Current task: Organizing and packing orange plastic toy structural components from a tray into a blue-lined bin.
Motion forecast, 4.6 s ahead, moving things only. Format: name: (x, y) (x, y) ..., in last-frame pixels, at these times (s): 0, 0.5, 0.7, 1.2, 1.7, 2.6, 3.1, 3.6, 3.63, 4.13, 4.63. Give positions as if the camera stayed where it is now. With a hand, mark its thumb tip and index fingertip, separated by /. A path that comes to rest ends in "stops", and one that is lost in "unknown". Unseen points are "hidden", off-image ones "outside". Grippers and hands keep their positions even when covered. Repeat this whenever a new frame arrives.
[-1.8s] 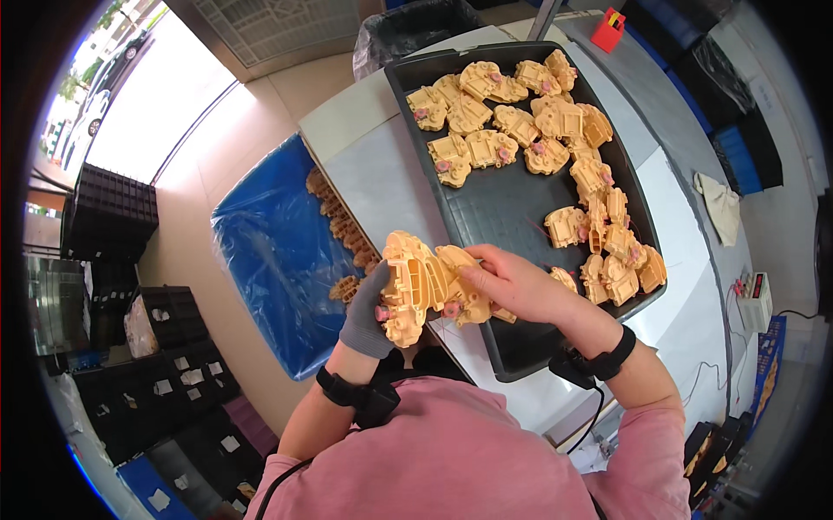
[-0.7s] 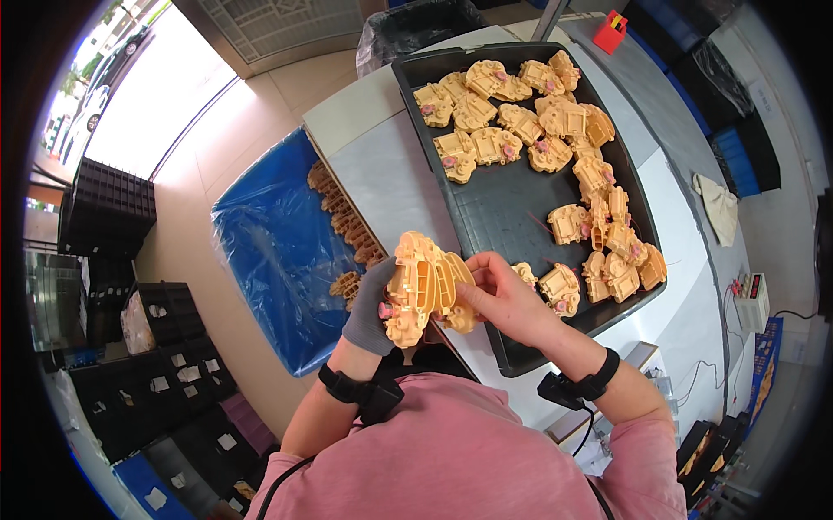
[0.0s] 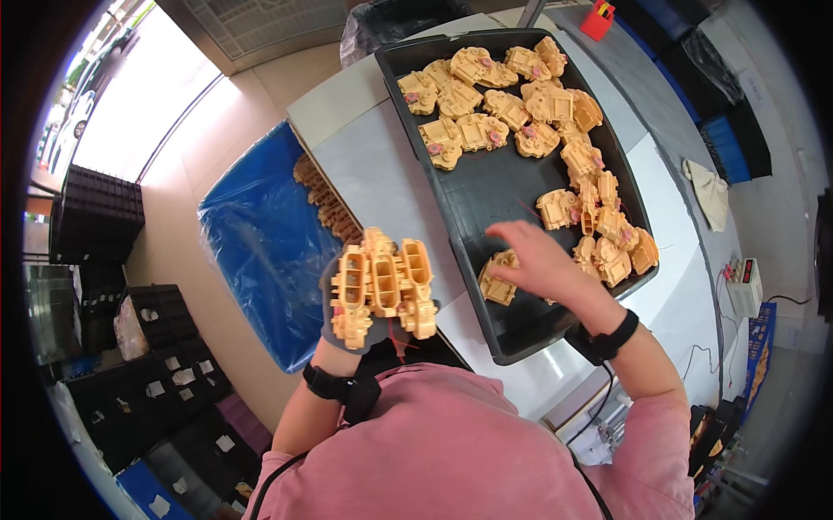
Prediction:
stack of orange plastic toy parts: (367, 286) (322, 305) (305, 310) (266, 322) (278, 342) (292, 276) (306, 248) (324, 255) stops
orange plastic toy part: (416, 286) (357, 298) (333, 307) (275, 338) (279, 362) (293, 292) (305, 262) (324, 267) (324, 266) (332, 273) (329, 278)
orange plastic toy part: (500, 277) (485, 286) (460, 268) (143, 337) (175, 354) (228, 286) (270, 247) (298, 253) (298, 252) (298, 259) (296, 267)
left hand: (369, 288)/(383, 259) (337, 310)/(338, 279) (296, 313)/(303, 284) (256, 333)/(268, 294) (271, 327)/(285, 308) (280, 276)/(296, 256) (306, 222)/(304, 237) (315, 251)/(324, 233) (319, 246)/(325, 230) (328, 233)/(323, 234) (317, 271)/(315, 244)
right hand: (497, 278)/(490, 242) (524, 298)/(529, 263) (525, 282)/(535, 260) (284, 325)/(271, 319) (306, 345)/(248, 346) (308, 277)/(283, 277) (325, 256)/(306, 249) (335, 260)/(322, 252) (336, 260)/(323, 251) (338, 262)/(335, 256) (336, 267)/(332, 261)

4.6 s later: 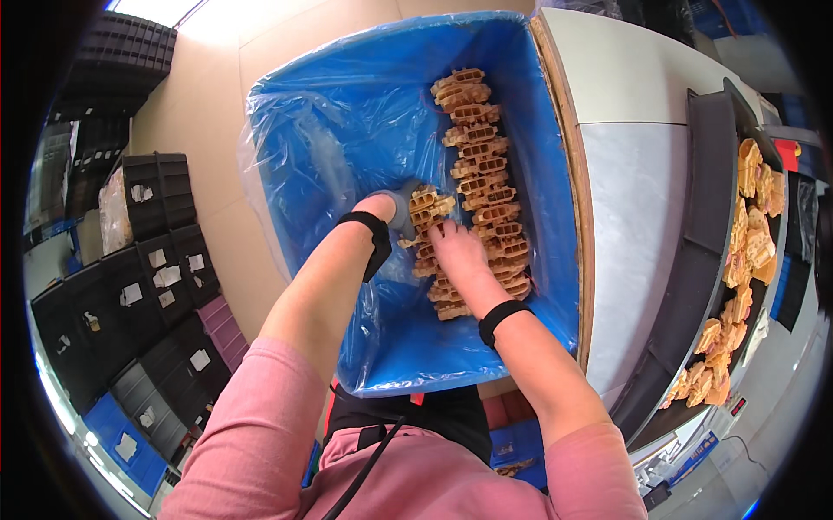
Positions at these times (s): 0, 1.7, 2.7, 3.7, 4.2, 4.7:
stack of orange plastic toy parts: (429, 221) (452, 228) stops
orange plastic toy part: (709, 335) (718, 338) (718, 310) (667, 425) (666, 440) (661, 447)
orange plastic toy part: hidden (709, 338) (709, 338) (701, 395) (687, 426) (685, 426)
left hand: (416, 240)/(413, 189) (697, 357)/(699, 309) (685, 386)/(684, 351) (670, 381)/(666, 375) (676, 404)/(669, 378) (667, 404)/(677, 378)
right hand: (443, 244)/(439, 233) (691, 335)/(714, 320) (693, 312)/(717, 289) (706, 372)/(715, 338) (708, 388)/(708, 353) (650, 394)/(671, 361)

